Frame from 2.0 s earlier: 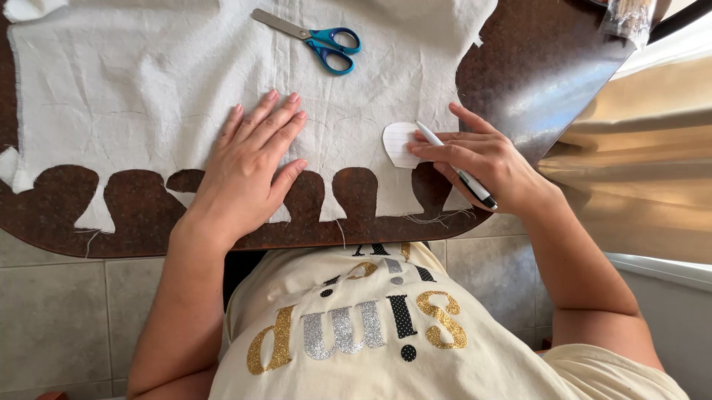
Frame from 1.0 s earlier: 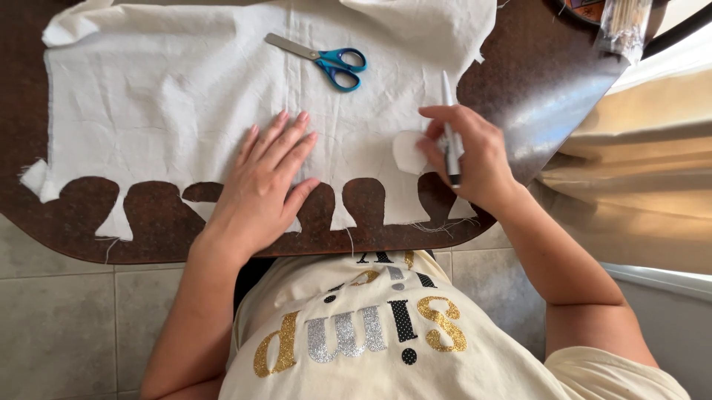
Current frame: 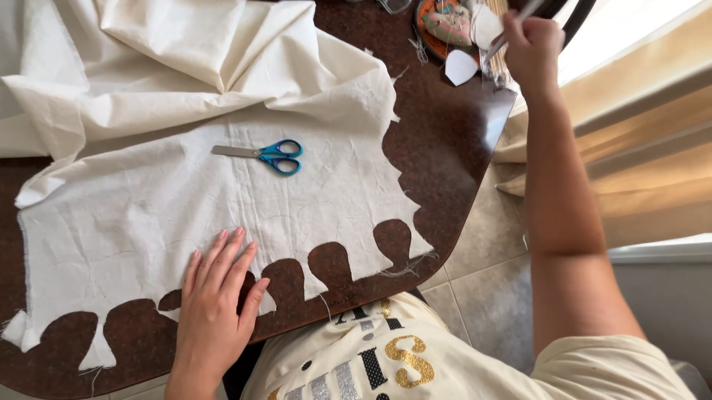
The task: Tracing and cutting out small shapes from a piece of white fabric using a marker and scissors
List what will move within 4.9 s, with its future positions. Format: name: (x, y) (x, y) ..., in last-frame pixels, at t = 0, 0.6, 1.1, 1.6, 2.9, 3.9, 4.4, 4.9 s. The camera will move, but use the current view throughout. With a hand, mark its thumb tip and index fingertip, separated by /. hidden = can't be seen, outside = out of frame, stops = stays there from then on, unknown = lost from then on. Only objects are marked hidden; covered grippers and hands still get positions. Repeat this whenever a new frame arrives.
large white fabric sheet: (206, 133) (206, 133) (244, 167) (232, 174) (139, 51) (159, 68) (161, 59) (163, 69)
blue-handled scissors: (261, 154) (261, 154) (261, 154) (282, 150) hidden (224, 224) (229, 218) (186, 188)
white marker with black tip: (510, 29) (430, 67) (437, 79) stops
left hand: (266, 281)/(257, 244) (266, 282)/(257, 243) (64, 306)/(34, 286) (174, 316)/(114, 283) (204, 136)/(172, 69) (236, 128)/(183, 73) (178, 106)/(100, 42) (208, 119)/(148, 60)
right hand: (507, 12)/(513, 51) (439, 77)/(463, 71) (370, 188)/(362, 155) (326, 139)/(321, 127) (317, 193)/(292, 161) (278, 238)/(268, 181) (277, 216)/(282, 193) (255, 188)/(272, 199)

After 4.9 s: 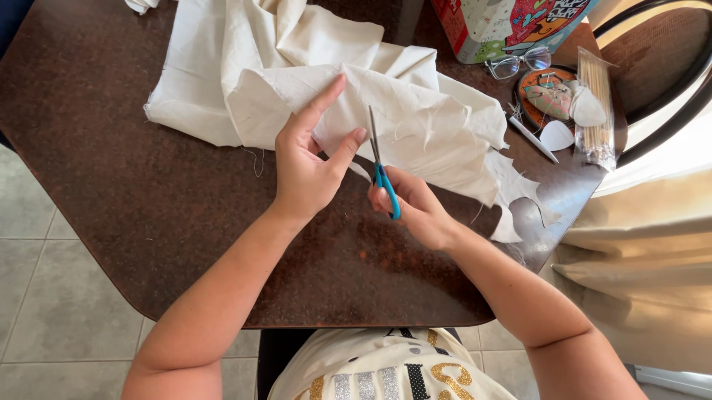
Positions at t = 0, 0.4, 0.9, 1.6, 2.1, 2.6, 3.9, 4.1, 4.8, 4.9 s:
left hand: (363, 130)/(342, 81) (366, 132)/(345, 81) (364, 131)/(342, 80) (370, 138)/(352, 85) (369, 136)/(351, 83) (375, 143)/(358, 88) (372, 140)/(356, 86) (371, 139)/(352, 82) (380, 152)/(367, 91) (379, 152)/(366, 89)

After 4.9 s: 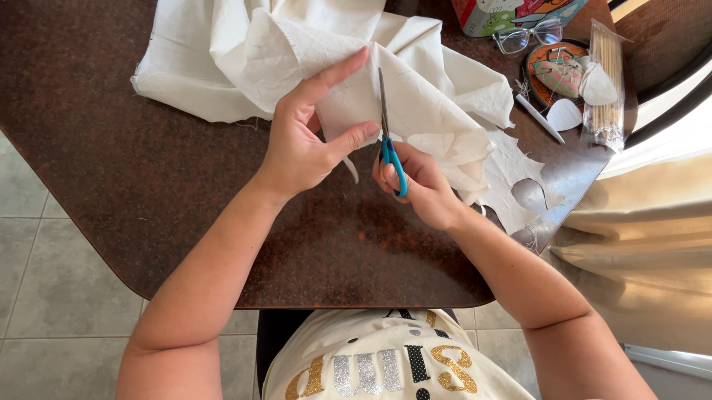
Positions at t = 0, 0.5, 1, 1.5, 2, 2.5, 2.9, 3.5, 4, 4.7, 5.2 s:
large white fabric sheet: (328, 53) (326, 50) (323, 52) (323, 49) (318, 55) (317, 64) (319, 70) (322, 75) (321, 67) (323, 72) (325, 77)
blue-handled scissors: (386, 138) (385, 139) (382, 143) (382, 148) (381, 156) (388, 162) (387, 164) (390, 167) (397, 164) (392, 165) (390, 166)
left hand: (379, 127)/(366, 56) (371, 125)/(360, 53) (370, 120)/(361, 58) (361, 125)/(355, 61) (348, 139)/(359, 76) (349, 150)/(364, 89) (353, 161)/(375, 103) (355, 170)/(382, 117) (359, 146)/(367, 113) (362, 156)/(373, 119) (366, 167)/(382, 130)
right hand: (386, 168)/(384, 182) (384, 168)/(386, 183) (385, 174)/(383, 188) (383, 178)/(390, 189) (387, 186)/(399, 194) (399, 190)/(408, 195) (399, 191)/(408, 195) (405, 191)/(407, 194) (409, 191)/(418, 192) (402, 190)/(412, 194) (403, 194)/(412, 196)

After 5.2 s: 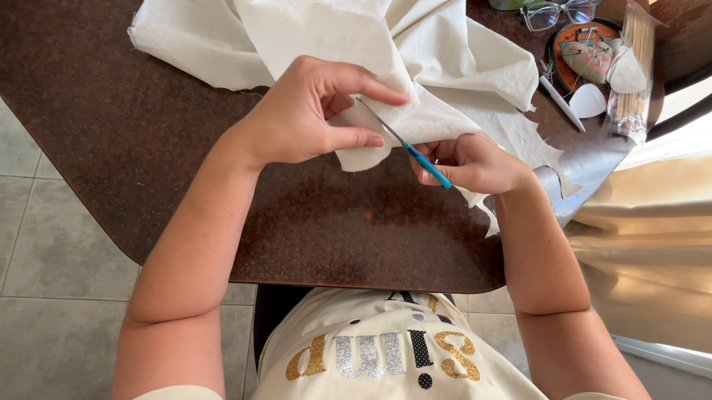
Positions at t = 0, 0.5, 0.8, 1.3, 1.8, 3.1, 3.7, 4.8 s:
large white fabric sheet: (347, 40) (345, 30) (346, 14) (349, 3) (339, 24) stops
blue-handled scissors: (406, 146) (418, 143) (438, 105) (402, 125) (410, 127) (416, 136) stops
small white fabric petal: hidden (374, 136) (392, 91) (362, 82) (373, 95) (364, 84) stops
left hand: (384, 145)/(406, 104) (386, 152)/(404, 44) (361, 150)/(378, 99) (392, 78)/(377, 66) (406, 85)/(381, 99) (394, 88)/(386, 86) (405, 90)/(393, 89) (403, 83)/(394, 78)
right hand: (418, 176)/(426, 178) (431, 170)/(438, 175) (447, 133)/(433, 149) (395, 158)/(398, 161) (406, 161)/(400, 160) (416, 167)/(417, 164) (417, 169)/(421, 160) (421, 169)/(423, 170)

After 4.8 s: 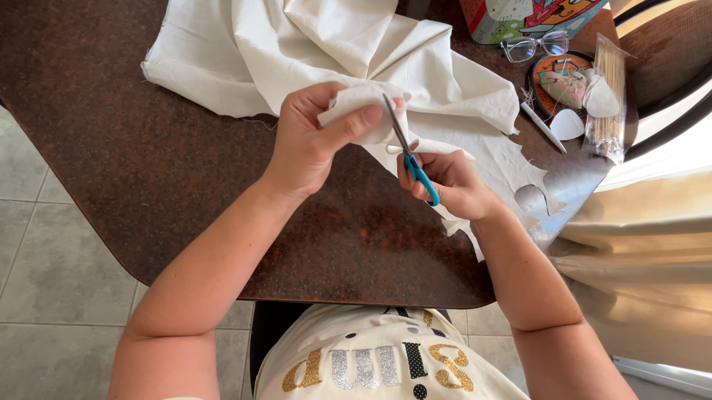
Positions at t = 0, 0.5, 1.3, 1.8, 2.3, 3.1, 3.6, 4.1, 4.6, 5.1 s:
blue-handled scissors: (408, 156) (414, 139) (414, 150) (412, 151) (410, 158) (409, 160) stops
small white fabric petal: (358, 111) (382, 106) (364, 114) (365, 115) (358, 121) (365, 129) (364, 131) (363, 133) (366, 137) (373, 144)
left hand: (391, 108)/(382, 105) (385, 114)/(363, 129) (390, 128)/(383, 69) (390, 130)/(386, 71) (385, 129)/(386, 76) (388, 144)/(396, 92) (390, 144)/(397, 93) (380, 125)/(387, 92) (381, 134)/(391, 90) (390, 145)/(401, 102)
right hand: (411, 186)/(414, 187) (425, 172)/(423, 180) (423, 186)/(424, 189) (423, 185)/(423, 189) (417, 186)/(422, 189) (419, 191)/(424, 190) (416, 188)/(425, 191) (416, 189)/(421, 191) (414, 192)/(428, 192) (414, 190)/(422, 188)

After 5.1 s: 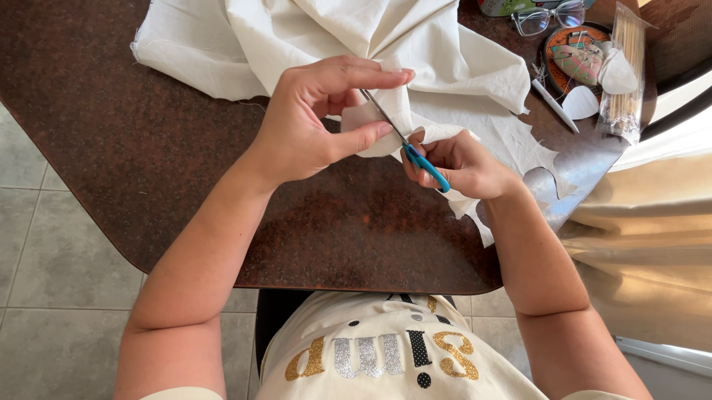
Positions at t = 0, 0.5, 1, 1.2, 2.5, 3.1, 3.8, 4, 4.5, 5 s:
large white fabric sheet: (339, 39) (338, 42) (339, 43) (339, 44) (364, 39) (385, 60) (369, 97) (369, 97) (372, 61) (372, 80)
blue-handled scissors: (408, 147) (407, 146) (408, 146) (408, 147) (468, 132) (663, 65) (493, 170) (482, 183) (443, 222) (435, 213)
small white fabric petal: (370, 129) (371, 133) (374, 136) (374, 138) (399, 96) (621, 72) (632, 69) stops
left hand: (391, 129)/(402, 81) (395, 133)/(405, 83) (397, 135)/(407, 81) (397, 137)/(407, 82) (387, 98)/(360, 10) (370, 71)/(366, 19) (376, 275)/(390, 231) (424, 233)/(423, 190) (400, 164)/(405, 136) (417, 171)/(421, 127)
right hand: (417, 176)/(425, 173) (412, 175)/(429, 177) (415, 176)/(427, 170) (413, 175)/(427, 172) (483, 178)/(455, 173) (655, 58)/(641, 83) (491, 198)/(469, 192) (477, 204)/(473, 208) (439, 248)/(425, 247) (426, 234)/(419, 241)

